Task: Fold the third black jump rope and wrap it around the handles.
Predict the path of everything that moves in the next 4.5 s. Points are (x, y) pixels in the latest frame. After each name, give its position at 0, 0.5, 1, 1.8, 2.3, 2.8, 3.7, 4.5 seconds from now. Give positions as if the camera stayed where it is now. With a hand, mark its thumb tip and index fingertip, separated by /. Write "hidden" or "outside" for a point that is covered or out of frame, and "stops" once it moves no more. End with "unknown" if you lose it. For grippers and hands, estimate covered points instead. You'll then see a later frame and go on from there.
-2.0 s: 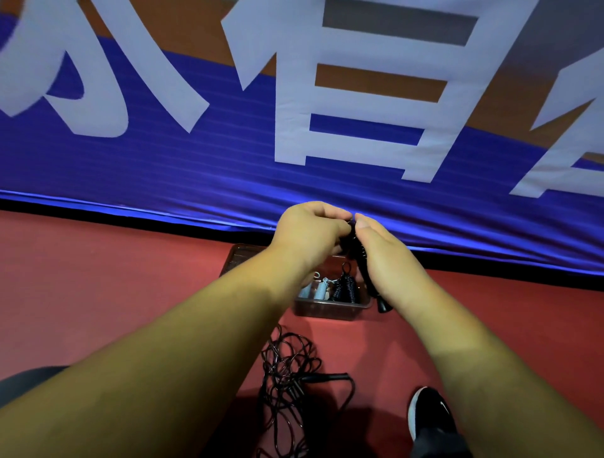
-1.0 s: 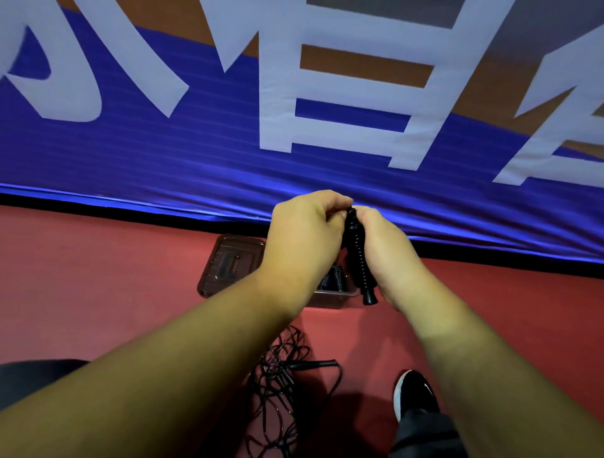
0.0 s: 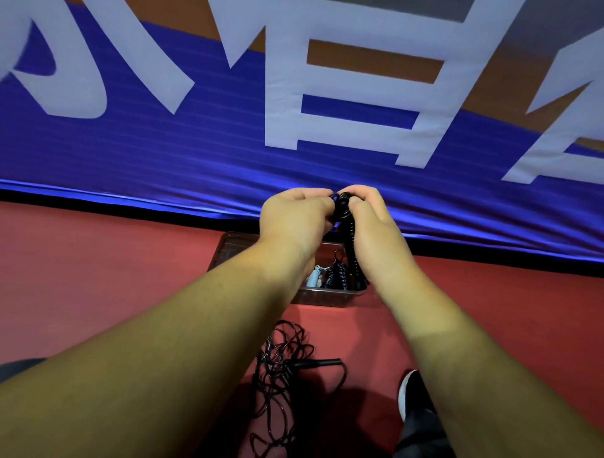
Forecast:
coiled black jump rope: (349, 238) (355, 252) (352, 260) (349, 265) (348, 265) (348, 266) (346, 258) (345, 252)
left hand: (331, 211)/(332, 200) (336, 227)/(342, 214) (334, 223)/(338, 214) (332, 226)/(330, 230) (336, 233)/(343, 232) (339, 227)/(341, 227) (337, 211)/(336, 226) (336, 212)/(336, 218)
right hand: (350, 201)/(336, 196) (356, 210)/(337, 211) (352, 218)/(331, 233) (348, 221)/(321, 222) (345, 216)/(328, 232) (347, 218)/(328, 242) (337, 210)/(324, 213) (343, 203)/(331, 208)

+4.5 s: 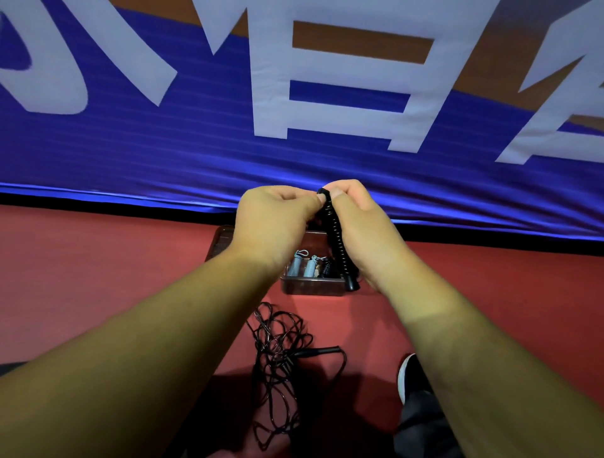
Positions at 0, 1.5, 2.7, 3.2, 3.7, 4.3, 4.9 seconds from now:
coiled black jump rope: (336, 240) (339, 242) (335, 236) (347, 231) (348, 238) (329, 228) (336, 208)
left hand: (325, 199)/(326, 206) (333, 202)/(330, 207) (324, 194)/(326, 201) (340, 179)/(336, 199) (332, 193)/(335, 192) (310, 216)/(310, 226) (316, 204)/(318, 192)
right hand: (332, 190)/(320, 195) (334, 199)/(317, 200) (334, 185)/(316, 186) (347, 180)/(333, 182) (341, 186)/(331, 188) (313, 237)/(319, 213) (313, 223)/(334, 194)

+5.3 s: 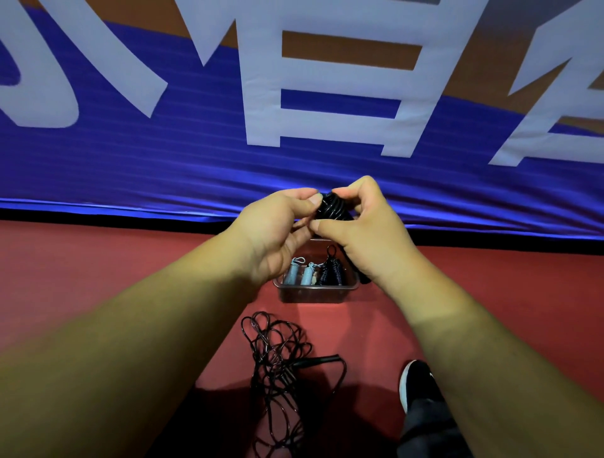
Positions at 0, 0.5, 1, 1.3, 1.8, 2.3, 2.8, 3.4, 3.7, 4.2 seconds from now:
coiled black jump rope: (335, 211) (338, 202) (348, 205) (348, 205) (351, 202) (349, 204) (353, 239) (353, 234) (352, 233) (347, 245)
left hand: (317, 202)/(321, 198) (322, 195)/(315, 187) (334, 194)/(340, 195) (330, 196)/(338, 191) (335, 187)/(338, 175) (336, 188)/(340, 179) (343, 192)/(340, 178) (333, 203)/(332, 191) (331, 191)/(330, 185) (325, 206)/(332, 207)
right hand: (310, 223)/(335, 199) (317, 206)/(340, 192) (329, 209)/(350, 195) (328, 207)/(352, 196) (329, 203)/(358, 196) (329, 205)/(357, 199) (342, 203)/(356, 203) (359, 194)/(341, 194) (352, 184)/(333, 197) (347, 202)/(331, 211)

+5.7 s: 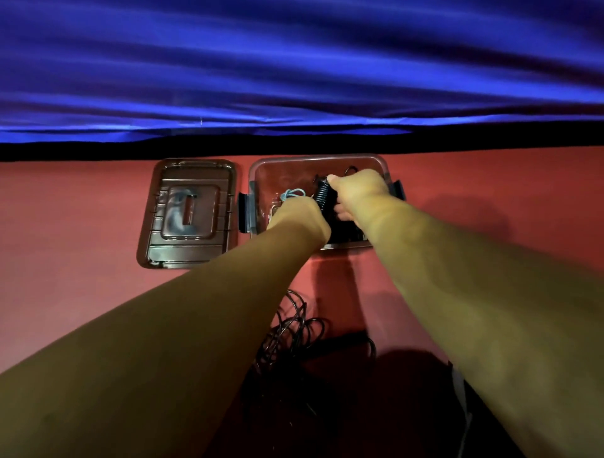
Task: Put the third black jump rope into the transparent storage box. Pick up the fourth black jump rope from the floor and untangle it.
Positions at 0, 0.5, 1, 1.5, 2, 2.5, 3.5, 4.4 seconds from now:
coiled black jump rope: (325, 200) (326, 207) (327, 216) (308, 222) stops
long black jump rope: (291, 354) (291, 354) (291, 354) (291, 354) (287, 361) (289, 386) outside hidden

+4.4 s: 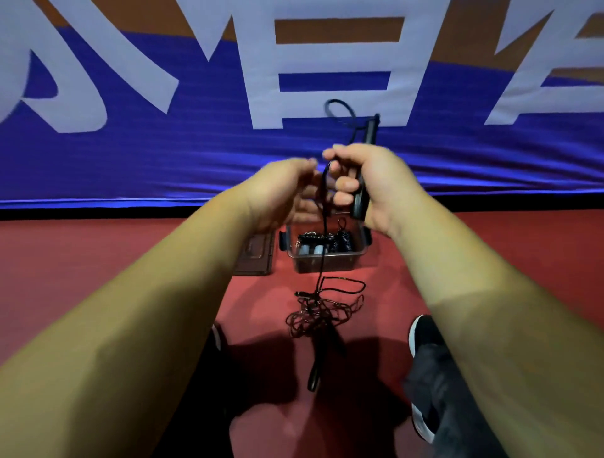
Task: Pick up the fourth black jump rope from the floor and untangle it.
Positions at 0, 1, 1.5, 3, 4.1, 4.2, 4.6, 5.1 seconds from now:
long black jump rope: (323, 293) (304, 244) (320, 248) (316, 217) (302, 230) (306, 230) (313, 245) (319, 257)
left hand: (317, 166)/(334, 186) (279, 141)/(300, 154) (333, 231)/(335, 228) (296, 156)/(299, 159) (273, 132)/(274, 132) (286, 134)/(289, 134) (289, 131)/(301, 140) (337, 206)/(343, 213)
right hand: (335, 152)/(327, 157) (319, 163)/(316, 180) (370, 132)/(365, 142) (348, 188)/(343, 190) (360, 199)/(354, 199) (334, 191)/(323, 189) (319, 168)/(312, 181) (371, 129)/(353, 140)

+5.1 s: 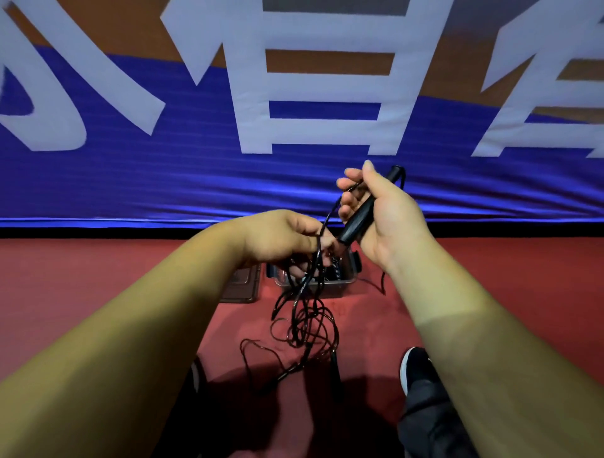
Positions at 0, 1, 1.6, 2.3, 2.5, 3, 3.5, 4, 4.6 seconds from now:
long black jump rope: (308, 297) (262, 303) (310, 322) (291, 297) (291, 293) (291, 295) (283, 298) (277, 299) (267, 302)
left hand: (328, 245)/(334, 253) (242, 257)/(231, 262) (340, 262)/(344, 278) (272, 157)/(286, 175) (286, 187)/(288, 179) (301, 226)/(302, 202) (280, 210)/(296, 201) (228, 172)/(235, 164) (235, 148)/(233, 143)
right hand: (364, 165)/(345, 176) (385, 180)/(380, 179) (378, 167)/(360, 174) (302, 219)/(303, 222) (308, 206)/(305, 213) (304, 205)/(297, 210) (302, 208)/(297, 212) (346, 231)/(343, 227) (261, 243)/(262, 241)

